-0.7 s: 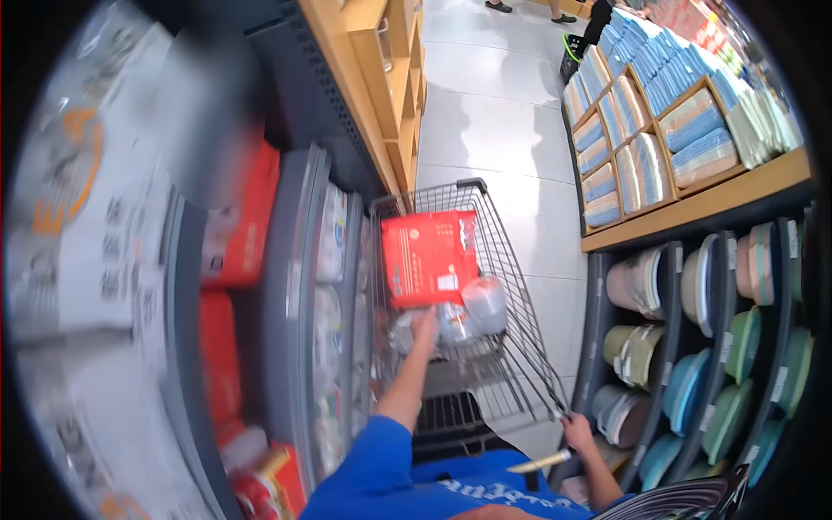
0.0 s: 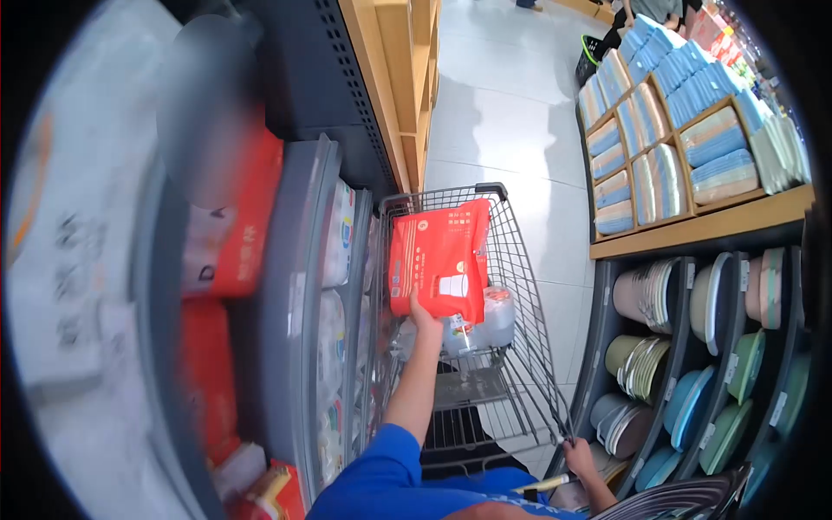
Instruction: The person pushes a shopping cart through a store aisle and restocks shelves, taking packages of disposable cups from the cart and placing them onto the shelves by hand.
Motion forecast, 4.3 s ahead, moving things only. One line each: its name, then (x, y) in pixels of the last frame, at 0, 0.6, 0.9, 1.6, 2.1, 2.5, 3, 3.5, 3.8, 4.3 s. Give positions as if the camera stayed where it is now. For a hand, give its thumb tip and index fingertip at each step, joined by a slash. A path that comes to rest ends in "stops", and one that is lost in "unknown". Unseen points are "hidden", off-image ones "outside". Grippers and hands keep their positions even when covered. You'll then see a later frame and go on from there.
red package of disposable cups: (439, 260) (512, 497) (474, 480) (515, 474) (324, 463) (233, 391) (235, 398) (236, 408) (239, 418) (239, 418)
wire shopping cart: (462, 325) (512, 449) (512, 449) (512, 449) (484, 378) (475, 374) (476, 376) (484, 379) (489, 384) (488, 390)
left hand: (414, 288)/(421, 284) (456, 495)/(486, 486) (418, 498)/(450, 478) outside/(453, 495) (339, 512)/outside (270, 456)/(238, 453) (236, 444)/(222, 446) (239, 452)/(230, 446) (274, 464)/(246, 467) (402, 481)/(391, 471)
right hand: (564, 444)/(566, 448) (577, 504)/(627, 476) (566, 511)/(596, 472) (584, 481)/(592, 449) (581, 447)/(591, 434) (575, 449)/(582, 443) (575, 450)/(580, 443) (580, 445)/(585, 441) (583, 444)/(586, 443) (581, 442)/(594, 428)

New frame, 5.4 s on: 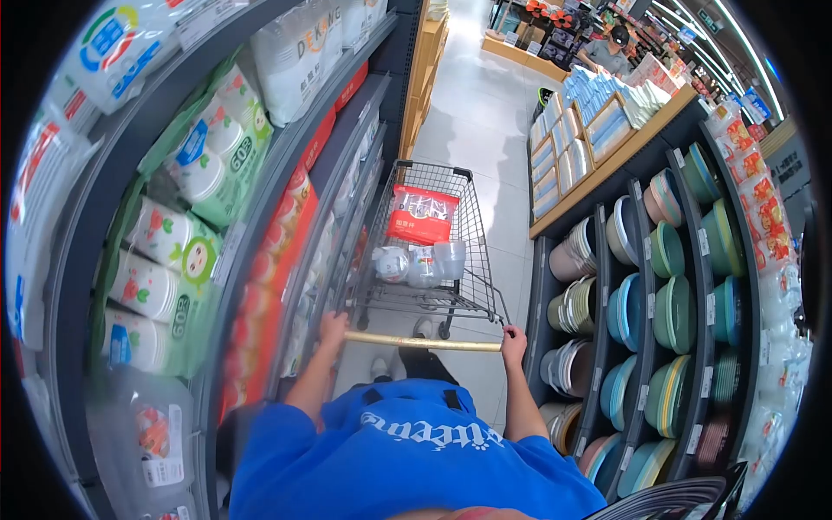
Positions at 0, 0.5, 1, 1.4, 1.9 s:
wire shopping cart: (426, 253) (423, 314) (427, 364) (423, 378) (412, 441)
left hand: (345, 315)/(341, 314) (337, 378)/(337, 382) (334, 423)/(329, 428) (346, 449)/(341, 448) (366, 502)/(363, 502)
right hand: (507, 332)/(505, 327) (499, 390)/(500, 387) (493, 432)/(494, 431) (503, 440)/(510, 433) (513, 462)/(514, 460)

